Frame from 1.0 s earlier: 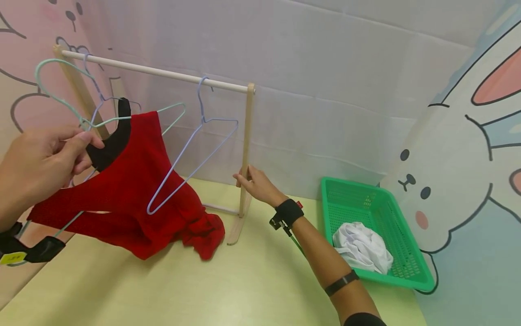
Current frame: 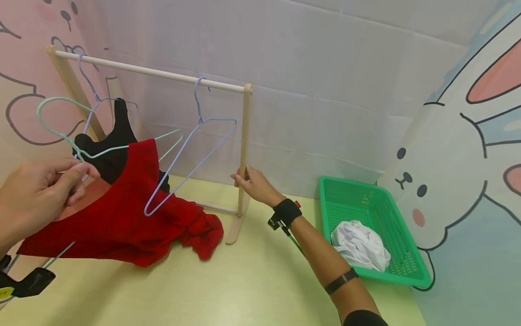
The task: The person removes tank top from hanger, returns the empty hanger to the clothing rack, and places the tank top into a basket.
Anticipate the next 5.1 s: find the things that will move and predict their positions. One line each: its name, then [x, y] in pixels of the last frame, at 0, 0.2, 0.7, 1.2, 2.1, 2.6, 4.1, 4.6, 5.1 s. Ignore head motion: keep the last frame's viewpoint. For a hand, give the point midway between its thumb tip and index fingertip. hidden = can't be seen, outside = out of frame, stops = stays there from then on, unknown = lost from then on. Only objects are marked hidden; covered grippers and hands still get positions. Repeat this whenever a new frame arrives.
mint green wire hanger: [93, 158] [94, 162] [95, 170] [99, 173] [100, 183] [103, 189] [116, 195] [121, 199] [124, 201]
red tank top: [130, 215] [131, 218] [132, 223] [134, 226] [134, 232] [135, 235] [139, 238] stops
left hand: [92, 173] [92, 179] [94, 184] [96, 188] [95, 197] [99, 203] [113, 208] [116, 212] [120, 215]
right hand: [234, 178] [233, 178] [233, 178] [238, 167] [212, 204] [189, 205] [148, 200] [148, 197] [151, 196]

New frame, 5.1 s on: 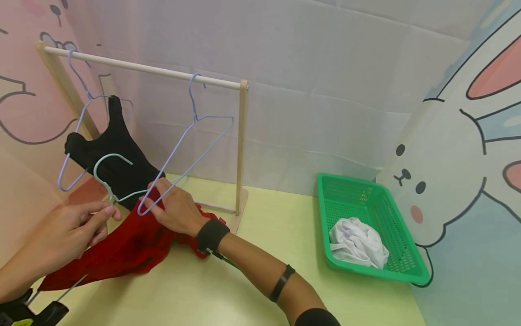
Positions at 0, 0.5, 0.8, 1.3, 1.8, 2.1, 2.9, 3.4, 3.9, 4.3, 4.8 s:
right hand: [147, 196] [153, 194] [156, 194] [160, 194] [163, 192] [163, 191] [166, 190] [170, 191] [174, 191] stops

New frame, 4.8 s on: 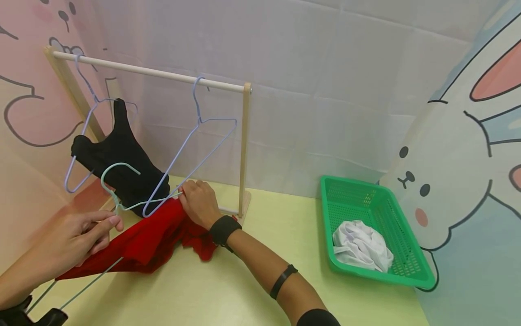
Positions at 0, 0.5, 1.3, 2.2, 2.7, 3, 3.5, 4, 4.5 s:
right hand: [181, 192] [183, 192] [186, 190] [190, 190] [191, 190] [190, 189] [194, 194] [189, 196] [187, 195]

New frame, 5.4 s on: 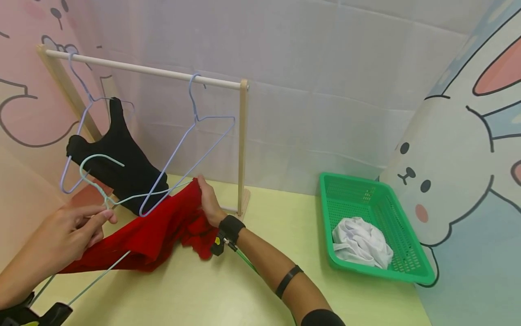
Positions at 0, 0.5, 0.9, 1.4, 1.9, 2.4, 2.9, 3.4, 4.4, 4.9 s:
red tank top: [153, 231] [155, 232] [157, 232] [156, 233] [155, 234] [155, 234] [154, 235] [152, 236] [149, 246] [147, 249]
left hand: [112, 219] [115, 220] [120, 222] [120, 227] [120, 227] [119, 226] [118, 224] [115, 222] [110, 211] [109, 210]
right hand: [192, 184] [199, 186] [203, 187] [202, 189] [198, 192] [197, 194] [196, 196] [189, 201] [167, 210] [155, 229]

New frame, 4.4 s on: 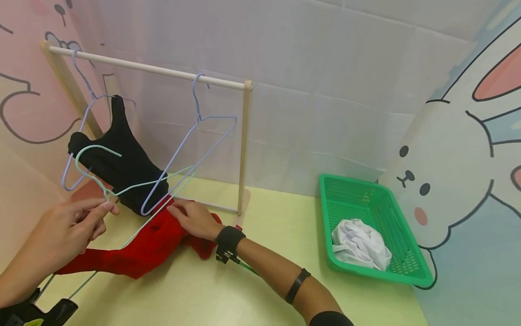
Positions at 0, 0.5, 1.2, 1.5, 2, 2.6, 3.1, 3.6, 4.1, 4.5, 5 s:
mint green wire hanger: [116, 195] [113, 194] [116, 190] [116, 190] [116, 187] [116, 183] [112, 180] [109, 179] [103, 174] [104, 173] [99, 175]
red tank top: [150, 244] [148, 247] [156, 235] [158, 235] [160, 237] [163, 243] [163, 245] [162, 246] [163, 246] [166, 244] [165, 251]
left hand: [111, 209] [110, 208] [114, 203] [115, 203] [115, 201] [116, 197] [112, 194] [109, 192] [106, 188] [105, 187] [98, 188]
right hand: [167, 209] [155, 227] [120, 269] [113, 267] [112, 270] [104, 286] [105, 294] [105, 296] [105, 296] [115, 293] [145, 253]

